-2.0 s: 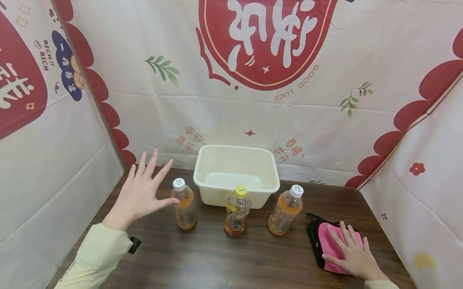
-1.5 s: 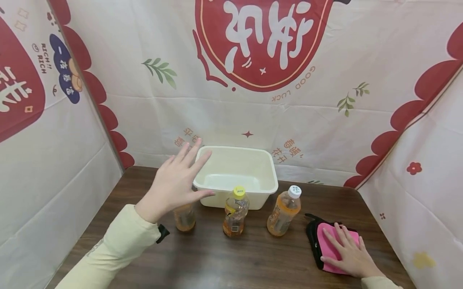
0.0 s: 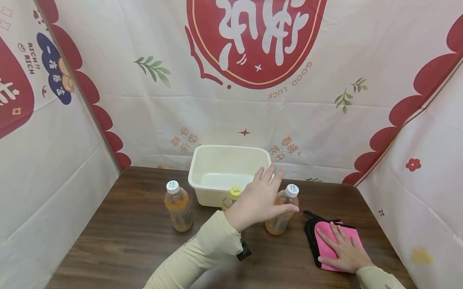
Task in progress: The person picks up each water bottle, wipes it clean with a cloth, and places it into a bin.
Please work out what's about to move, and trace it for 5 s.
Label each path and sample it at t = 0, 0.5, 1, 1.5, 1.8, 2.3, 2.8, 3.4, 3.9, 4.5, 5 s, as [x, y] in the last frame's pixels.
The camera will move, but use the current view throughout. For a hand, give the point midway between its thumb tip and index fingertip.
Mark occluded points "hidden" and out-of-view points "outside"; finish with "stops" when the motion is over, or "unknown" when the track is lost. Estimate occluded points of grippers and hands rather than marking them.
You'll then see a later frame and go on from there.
pink cloth with black trim: [333, 244] [333, 244] [333, 244] [333, 244] [333, 244] [333, 244] [336, 244] [339, 242] [336, 239] [328, 219] [318, 208]
left hand: [297, 189] [297, 191] [295, 192] [295, 195] stops
right hand: [325, 242] [325, 242] [325, 242] [325, 242] [324, 243] [325, 242] [325, 240] [330, 237] [329, 233] [330, 219] [322, 211]

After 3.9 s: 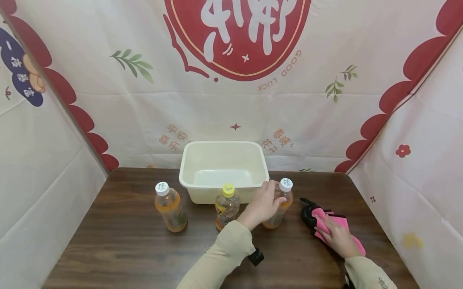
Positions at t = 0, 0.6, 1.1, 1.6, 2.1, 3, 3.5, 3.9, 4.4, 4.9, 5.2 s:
pink cloth with black trim: [331, 229] [322, 210] [312, 201] [302, 196] [298, 203] [291, 226] [297, 204] [298, 198] [298, 206] [292, 226] [292, 226]
right hand: [324, 222] [325, 210] [316, 203] [305, 198] [302, 204] [289, 225] [301, 204] [302, 196] [301, 209] [293, 227] [294, 226]

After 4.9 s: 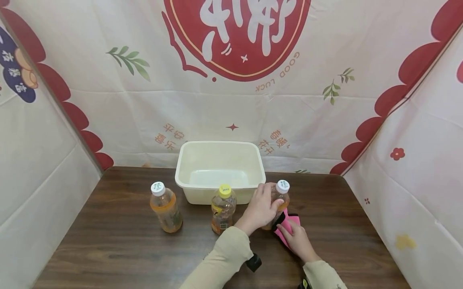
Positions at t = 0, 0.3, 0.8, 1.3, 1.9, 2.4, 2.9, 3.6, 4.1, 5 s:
pink cloth with black trim: [288, 227] [288, 227] [295, 207] [294, 201] [291, 226] [293, 225] [300, 213] [304, 200] [295, 198] [290, 227]
right hand: [288, 228] [289, 227] [300, 205] [297, 205] [288, 225] [294, 224] [307, 218] [309, 204] [298, 203] [288, 228]

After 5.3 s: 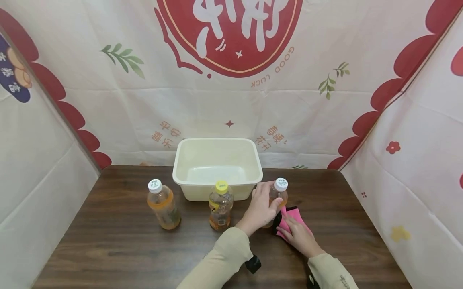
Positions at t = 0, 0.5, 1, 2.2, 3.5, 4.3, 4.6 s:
pink cloth with black trim: [289, 222] [294, 198] [293, 195] [289, 219] [288, 224] [294, 219] [300, 212]
right hand: [286, 221] [297, 200] [296, 198] [291, 214] [287, 222] [298, 216] [307, 211]

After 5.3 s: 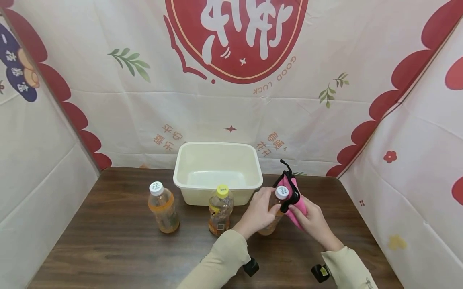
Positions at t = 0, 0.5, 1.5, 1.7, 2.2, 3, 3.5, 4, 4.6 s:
pink cloth with black trim: [293, 199] [293, 209] [288, 234] [290, 222] [293, 200] [287, 232] [287, 231] [293, 202] [289, 224]
right hand: [298, 201] [295, 209] [288, 227] [295, 217] [296, 202] [287, 232] [288, 225] [297, 204] [290, 223]

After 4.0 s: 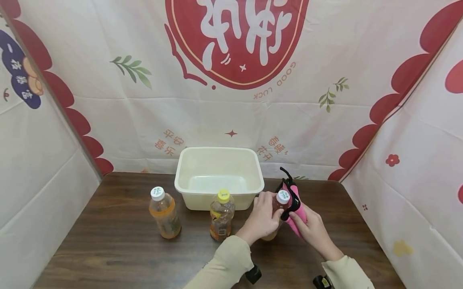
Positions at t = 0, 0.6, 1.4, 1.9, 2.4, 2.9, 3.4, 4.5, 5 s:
pink cloth with black trim: [294, 207] [290, 229] [290, 237] [302, 215] [295, 203] [295, 218] [290, 235] [293, 203] [288, 236]
right hand: [298, 209] [292, 228] [292, 234] [307, 215] [299, 206] [296, 221] [286, 238] [297, 208] [290, 234]

